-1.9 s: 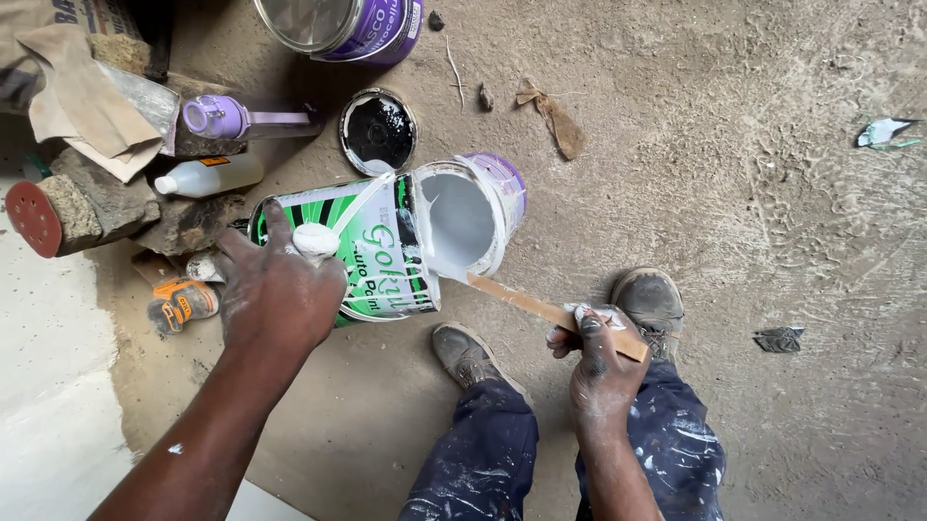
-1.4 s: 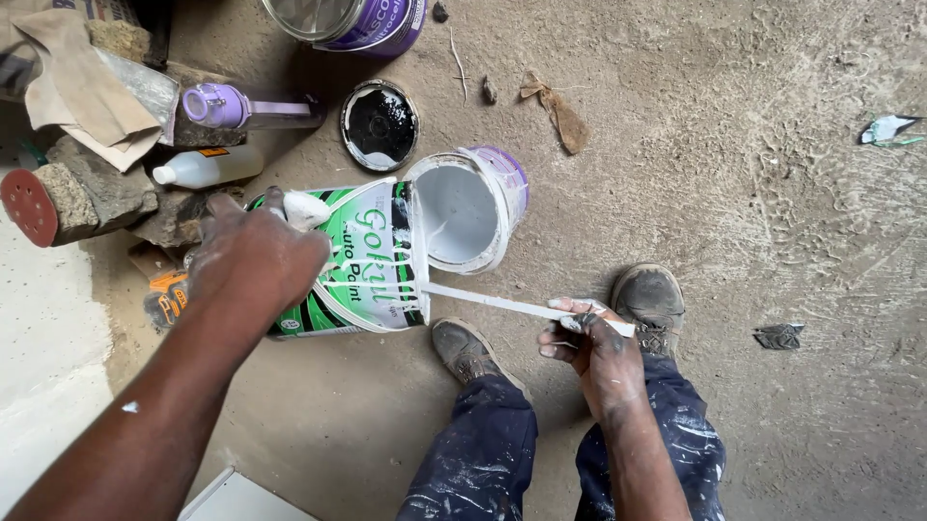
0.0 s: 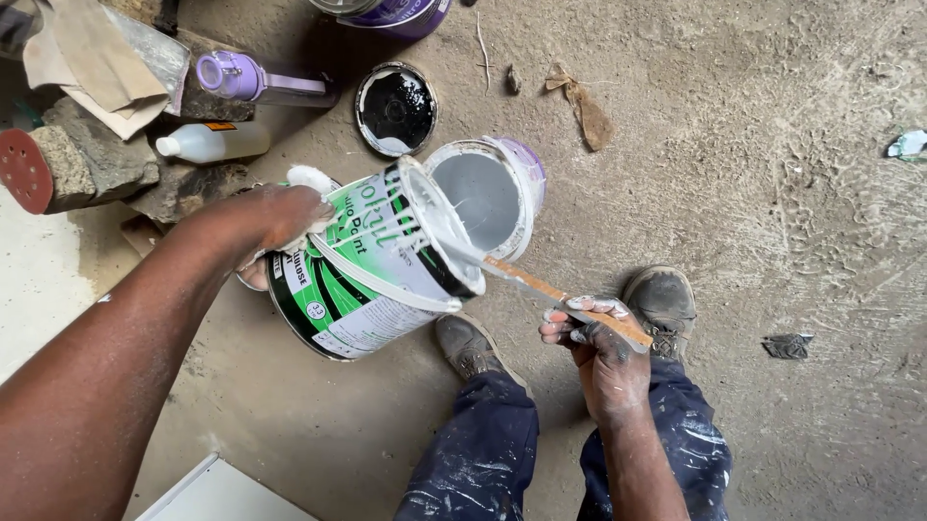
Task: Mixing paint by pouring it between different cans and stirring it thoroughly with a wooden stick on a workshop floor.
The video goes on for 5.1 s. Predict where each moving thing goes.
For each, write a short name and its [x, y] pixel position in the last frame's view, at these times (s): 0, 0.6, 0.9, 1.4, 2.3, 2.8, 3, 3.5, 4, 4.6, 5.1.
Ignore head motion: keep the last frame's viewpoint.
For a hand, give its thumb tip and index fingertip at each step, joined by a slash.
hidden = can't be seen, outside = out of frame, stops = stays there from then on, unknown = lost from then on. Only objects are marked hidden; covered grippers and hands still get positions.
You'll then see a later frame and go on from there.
open green-and-white paint can: [374, 260] [372, 244] [370, 237] [369, 236] [384, 227] [389, 222] [390, 221] [393, 222] [385, 257] [394, 251] [393, 267]
wooden stirring stick: [545, 291] [575, 289] [581, 287] [581, 286] [585, 288] [589, 289] [586, 289] [567, 309] [550, 287] [544, 297] [543, 292]
left hand: [324, 212]/[311, 244] [338, 265]/[288, 207] [352, 271]/[288, 196] [354, 258]/[285, 181] [367, 232]/[295, 152] [372, 223]/[301, 150] [367, 226]/[305, 152] [364, 221]/[306, 153] [345, 220]/[305, 229] [346, 221]/[295, 225] [337, 237]/[327, 269]
right hand: [576, 334]/[576, 307] [633, 318]/[619, 309] [640, 319]/[629, 308] [655, 324]/[628, 308] [643, 312]/[625, 319] [640, 303]/[619, 310] [637, 304]/[618, 315] [616, 312]/[601, 332] [609, 298]/[582, 312] [600, 300]/[571, 307] [599, 307]/[579, 314]

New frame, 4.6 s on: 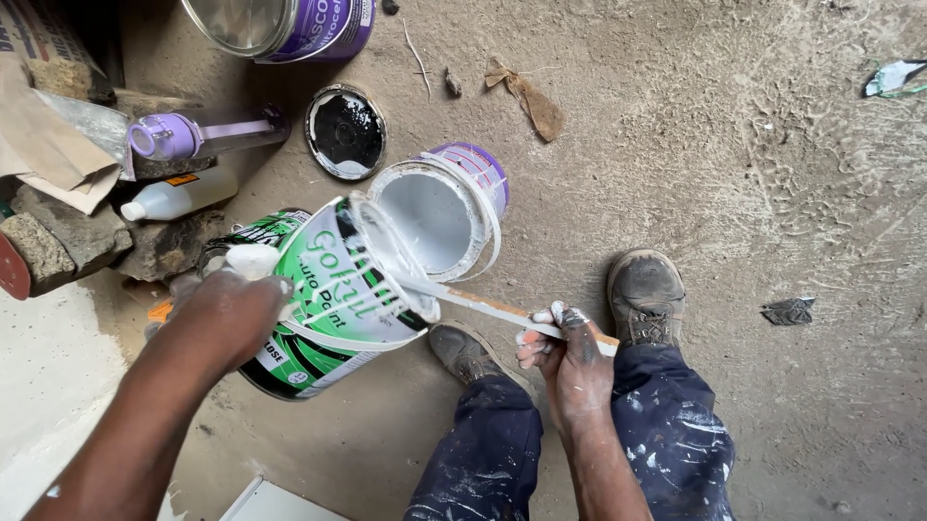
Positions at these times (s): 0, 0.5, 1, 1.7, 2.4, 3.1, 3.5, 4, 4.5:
open green-and-white paint can: [339, 297] [345, 311] [343, 299] [339, 314] [332, 318] [374, 293] [368, 310] [297, 255] [301, 254]
wooden stirring stick: [507, 313] [502, 310] [515, 325] [528, 302] [529, 292] [571, 285] [480, 288] [456, 284] [425, 275]
left hand: [275, 283]/[236, 288] [276, 296]/[278, 325] [295, 284]/[241, 241] [273, 293]/[261, 301] [271, 322]/[276, 346] [338, 345]/[337, 343] [338, 364]/[349, 364] [346, 302]/[344, 297] [455, 394]/[471, 374]
right hand: [563, 309]/[537, 318] [561, 317]/[543, 326] [570, 316]/[550, 330] [599, 317]/[577, 332] [597, 310]/[576, 315] [628, 287]/[603, 301] [519, 303]/[516, 302] [473, 305]/[471, 284] [428, 288]/[439, 256]

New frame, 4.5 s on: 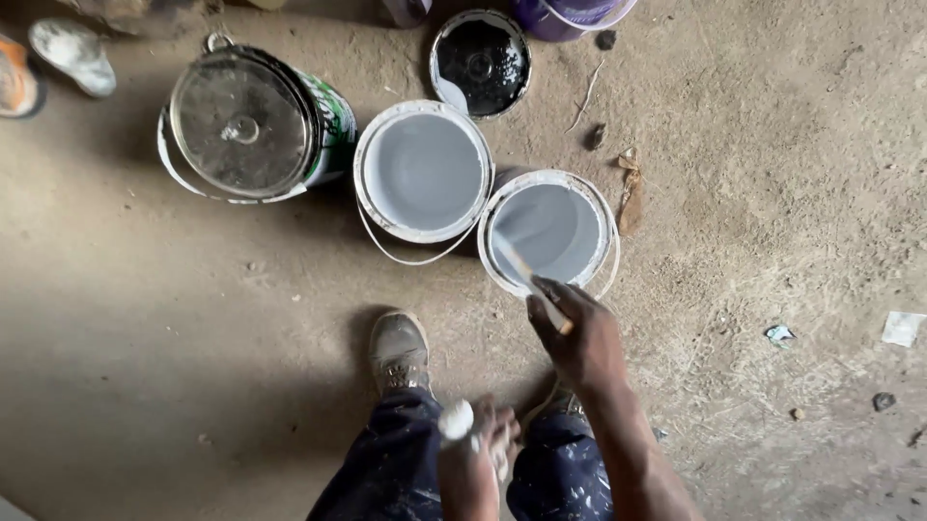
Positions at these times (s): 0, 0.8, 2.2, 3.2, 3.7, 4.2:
open purple paint can: [545, 233] [545, 233] [545, 233] [545, 233] [554, 239] [553, 258]
wooden stirring stick: [532, 282] [574, 276] [597, 256] [578, 287] [577, 268] [590, 321]
left hand: [492, 410]/[499, 394] [484, 361]/[501, 358] [506, 357]/[516, 352] [516, 355]/[519, 347] [558, 301]/[562, 304] [573, 332]/[558, 342]
right hand: [541, 299]/[551, 273] [572, 289]/[580, 270] [579, 279]/[583, 255] [577, 281]/[567, 274] [578, 278]/[580, 256] [587, 324]/[582, 306]

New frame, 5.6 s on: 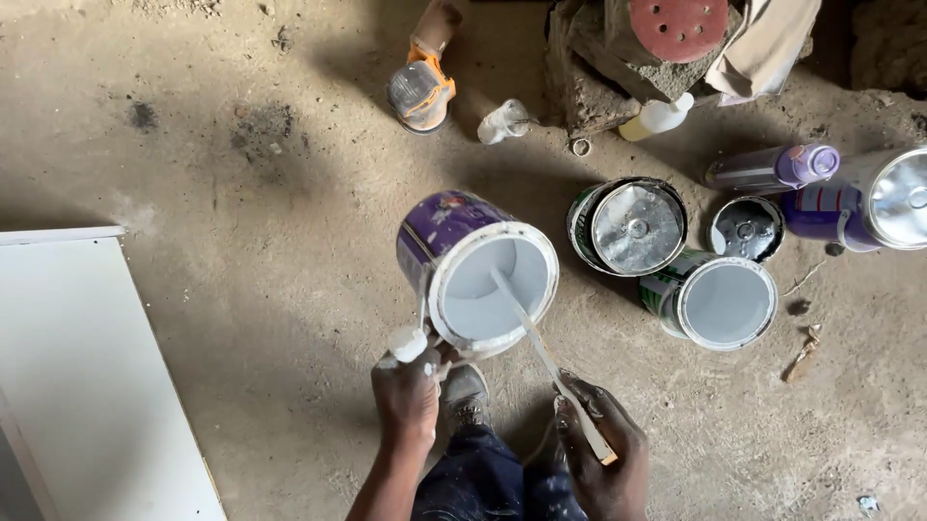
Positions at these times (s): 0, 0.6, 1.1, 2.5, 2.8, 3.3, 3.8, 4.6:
open purple paint can: [478, 275] [555, 253] [656, 307] [602, 344] [574, 343] [688, 343] [746, 291] [791, 283]
wooden stirring stick: [552, 368] [632, 372] [673, 392] [647, 365] [646, 384] [766, 464] [807, 468] [827, 477]
left hand: [445, 351]/[442, 338] [488, 332]/[481, 318] [555, 364]/[543, 340] [541, 346]/[539, 344] [492, 361]/[492, 361] [585, 334]/[583, 315] [695, 291]/[678, 264] [767, 276]/[756, 247]
right hand: [560, 405]/[558, 377] [656, 418]/[632, 394] [689, 431]/[679, 398] [648, 376]/[648, 359] [646, 395]/[644, 380] [776, 509]/[761, 478] [810, 516]/[802, 487] outside/[823, 496]

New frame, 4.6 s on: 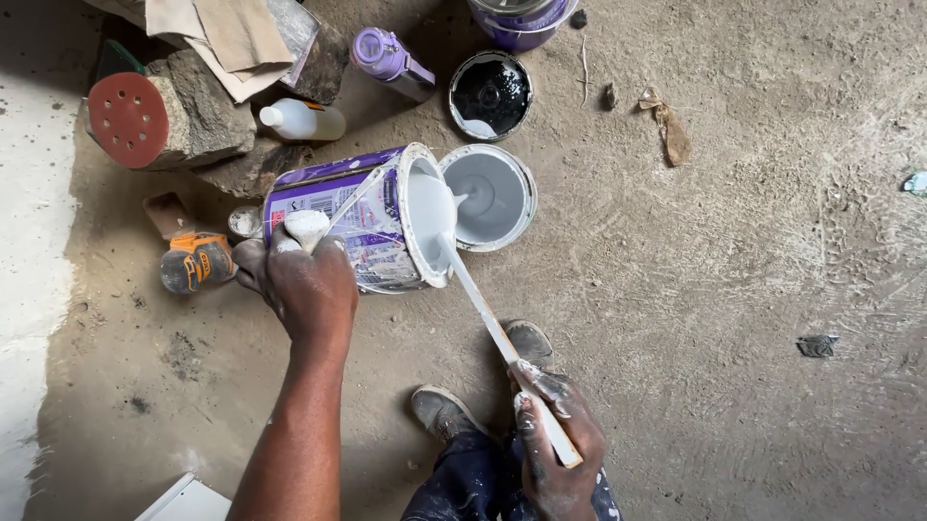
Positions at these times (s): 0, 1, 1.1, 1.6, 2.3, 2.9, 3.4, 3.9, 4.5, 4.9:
open purple paint can: [362, 219] [377, 222] [377, 225] [393, 241] [371, 240] [371, 228] [393, 228] [393, 242] [392, 251] [426, 281]
wooden stirring stick: [510, 355] [534, 295] [533, 289] [536, 262] [522, 282] [525, 287] [544, 310] [547, 289] [529, 269] [510, 243]
left hand: [320, 246]/[309, 225] [339, 253]/[329, 236] [340, 261]/[334, 239] [348, 282]/[336, 267] [345, 270]/[335, 254] [346, 254]/[338, 239] [340, 264]/[324, 256] [336, 283]/[319, 279] [337, 294]/[323, 288] [354, 332]/[363, 319]
right hand: [526, 403]/[524, 373] [565, 314]/[548, 309] [563, 305]/[543, 302] [551, 285]/[552, 280] [523, 312]/[529, 296] [522, 318]/[530, 301] [564, 324]/[554, 318] [573, 298]/[555, 292] [553, 279]/[538, 271] [520, 262]/[532, 245]

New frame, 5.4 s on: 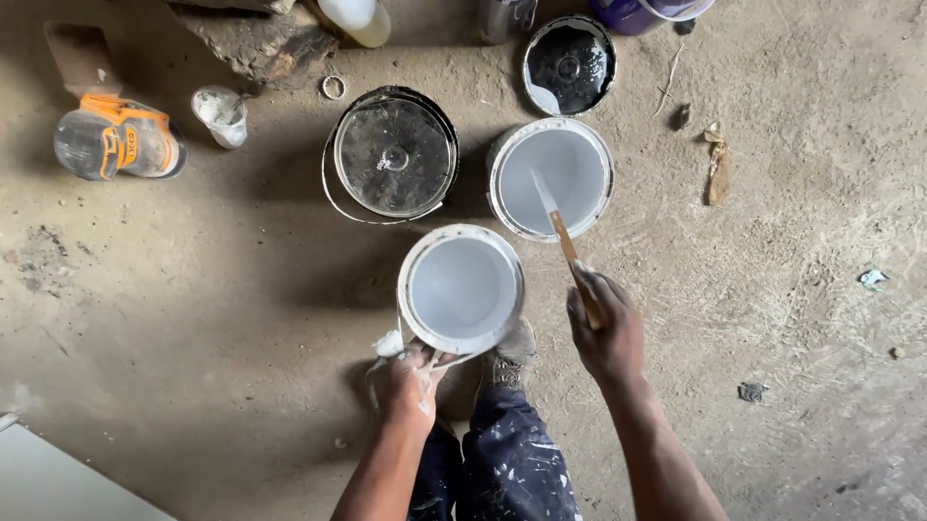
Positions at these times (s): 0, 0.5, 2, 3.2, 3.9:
open green-and-white paint can: [550, 178] [550, 178] [650, 166] [267, 412] [253, 388]
open purple paint can: [461, 289] [475, 254] stops
wooden stirring stick: [566, 247] [620, 279] [702, 282] [337, 478] [317, 422]
left hand: [433, 355]/[426, 343] [456, 319]/[451, 324] [575, 208]/[553, 185] [247, 466]/[251, 455] [217, 428]/[213, 390]
right hand: [572, 293]/[576, 268] [629, 332]/[635, 307] [709, 307]/[718, 297] [342, 502]/[338, 471] [312, 426]/[298, 414]

